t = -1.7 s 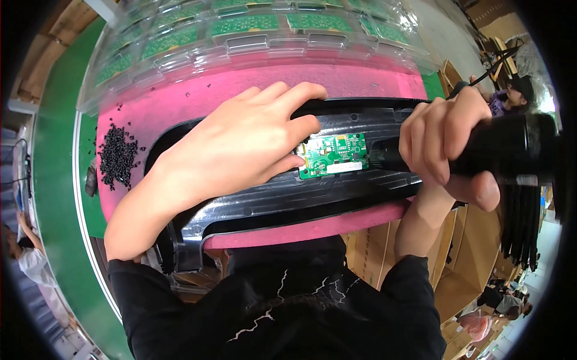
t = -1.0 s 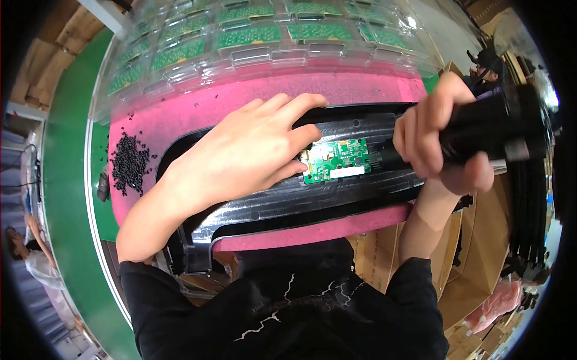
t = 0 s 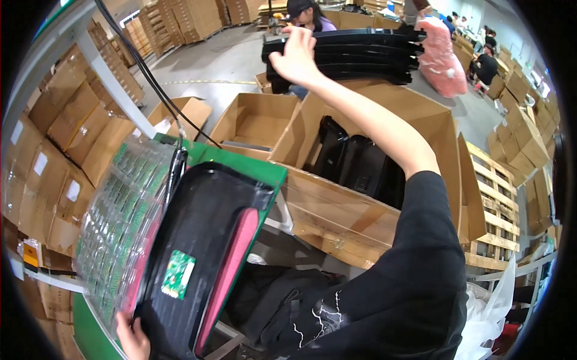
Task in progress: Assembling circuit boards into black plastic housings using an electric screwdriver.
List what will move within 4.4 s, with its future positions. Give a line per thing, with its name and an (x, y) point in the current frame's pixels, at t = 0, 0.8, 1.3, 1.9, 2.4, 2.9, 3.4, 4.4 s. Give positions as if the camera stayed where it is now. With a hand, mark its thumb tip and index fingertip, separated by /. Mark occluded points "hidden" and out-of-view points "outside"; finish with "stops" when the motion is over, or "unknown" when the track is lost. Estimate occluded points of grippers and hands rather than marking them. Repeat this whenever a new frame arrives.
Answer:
black plastic housing with circuit board: (191, 252) outside hidden outside stops
black plastic housing: (347, 40) (341, 34) (190, 187) (211, 279) (223, 288) (230, 289) (224, 283) (224, 283)
green circuit board: hidden hidden hidden (116, 162) (116, 162) (121, 152) (90, 221) (176, 272)
right hand: (275, 54)/(287, 28) (342, 33)/(332, 19) (234, 182)/(223, 183) (138, 215)/(134, 210) (135, 146)/(125, 146) (135, 148)/(128, 148) (107, 212)/(108, 214) (206, 259)/(181, 244)

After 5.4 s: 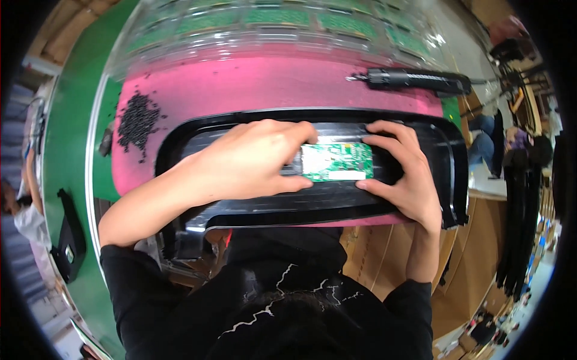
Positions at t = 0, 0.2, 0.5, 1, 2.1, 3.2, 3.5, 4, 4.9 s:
black electric screwdriver: (417, 81) (417, 81) (417, 81) (417, 53) (465, 222) (453, 128) (439, 111) (387, 167) (425, 191)
left hand: (302, 181)/(310, 139) (304, 175)/(308, 130) (174, 76)/(172, 67) (172, 110)/(171, 105) (328, 158)/(335, 144) (282, 173)/(305, 161) (271, 179)/(298, 161) (278, 146)/(299, 128) (298, 141)/(306, 130)
right hand: (366, 184)/(370, 141) (371, 185)/(378, 125) (466, 117)/(473, 90) (441, 39)/(456, 37) unknown

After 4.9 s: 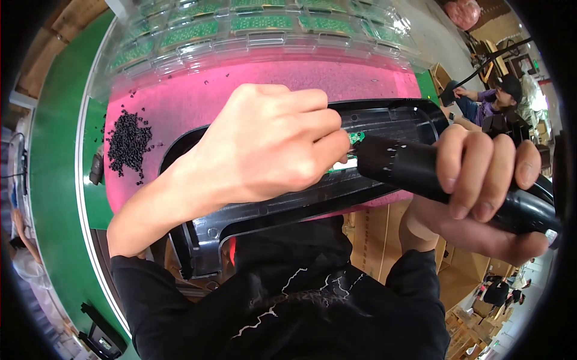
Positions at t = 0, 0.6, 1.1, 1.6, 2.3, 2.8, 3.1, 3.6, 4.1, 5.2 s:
black electric screwdriver: (451, 178) (460, 189) (451, 165) (405, 106) (395, 120) (451, 178) (439, 178) (421, 166) (416, 168) (426, 183)
left hand: (312, 150)/(322, 138) (334, 149)/(343, 137) (312, 117)/(310, 110) (308, 97)/(292, 93) (304, 114)/(296, 106) (330, 147)/(335, 137) (326, 149)/(330, 139) (320, 131)/(312, 124) (321, 129)/(311, 122) (316, 168)/(318, 151)
right hand: (526, 272)/(527, 180) (526, 295)/(540, 222) (518, 271)/(505, 143) (487, 119)/(375, 67) (498, 168)/(387, 80) (523, 288)/(534, 187) (517, 282)/(505, 167) (489, 245)/(417, 135) (489, 257)/(418, 134) (509, 283)/(482, 166)

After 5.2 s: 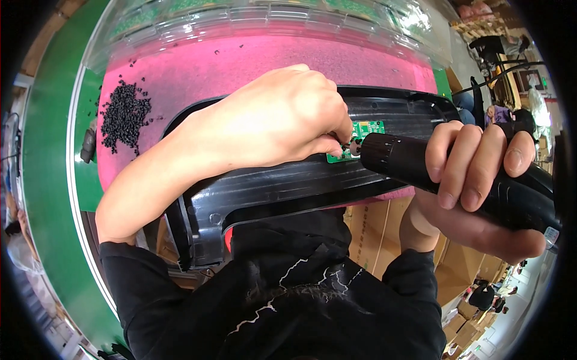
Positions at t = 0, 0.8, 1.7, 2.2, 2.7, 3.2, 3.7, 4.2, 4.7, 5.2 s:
black electric screwdriver: (460, 175) (460, 174) (452, 161) (502, 192) (489, 149) (472, 123) (437, 97) (393, 62) stops
black plastic housing: (307, 169) (307, 169) (307, 169) (307, 169) (322, 160) (316, 159) (319, 150) (266, 95) (12, 179) (37, 196)
green circuit board: (357, 139) (357, 139) (357, 139) (357, 139) (360, 142) (357, 142) (348, 142) (219, 119) (12, 183) (26, 205)
black plastic housing: hidden hidden hidden hidden hidden hidden hidden (551, 228) (522, 186) (551, 204)
left hand: (333, 151)/(336, 134) (326, 154)/(328, 138) (329, 137)/(324, 122) (349, 156)/(346, 140) (322, 139)/(345, 112) (323, 140)/(345, 119) (229, 119)/(220, 105) (101, 198)/(72, 177) (39, 246)/(42, 242) (40, 197)/(27, 196)
right hand: (526, 283)/(517, 164) (510, 283)/(496, 151) (488, 244)/(417, 128) unknown

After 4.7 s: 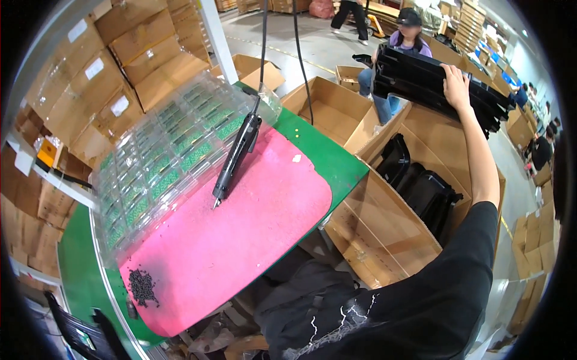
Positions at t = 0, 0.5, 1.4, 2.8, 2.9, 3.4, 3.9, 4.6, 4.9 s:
black plastic housing: (86, 335) (110, 354) outside stops
green circuit board: (86, 338) (101, 354) outside stops
black plastic housing: (442, 72) (455, 43) (242, 243) (254, 252) stops
green circuit board: hidden hidden hidden (163, 190) (181, 193) (229, 208) (248, 238) (249, 236) (250, 231)
left hand: outside (112, 356)/(100, 355) (183, 252)/(173, 235) (163, 240)/(171, 228) (173, 241)/(182, 230) (202, 246)/(190, 213) (226, 263)/(216, 241) (222, 260)/(210, 236) (146, 248)/(141, 239)
right hand: (447, 80)/(442, 63) (445, 43)/(444, 29) (142, 187)/(140, 181) (157, 227)/(140, 204) (171, 213)/(144, 173) (246, 218)/(226, 188) (261, 237)/(247, 215) (263, 236)/(243, 210) (279, 187)/(272, 162)

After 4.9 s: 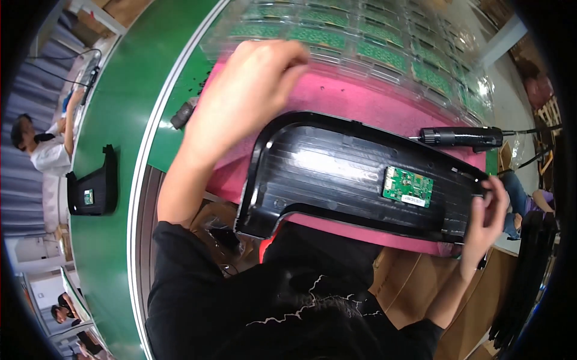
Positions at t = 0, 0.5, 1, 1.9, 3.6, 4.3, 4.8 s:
black electric screwdriver: (460, 137) (460, 137) (487, 127) (506, 231) (508, 189) (498, 178) (490, 205)
left hand: (303, 77)/(308, 59) (248, 103)/(257, 93) (289, 88)/(295, 77) (415, 165)/(427, 157) (406, 168)/(411, 160) (385, 188)/(389, 181) (398, 183)/(404, 173)
right hand: (477, 198)/(492, 175) (511, 135)/(505, 130) (536, 124)/(512, 104) unknown

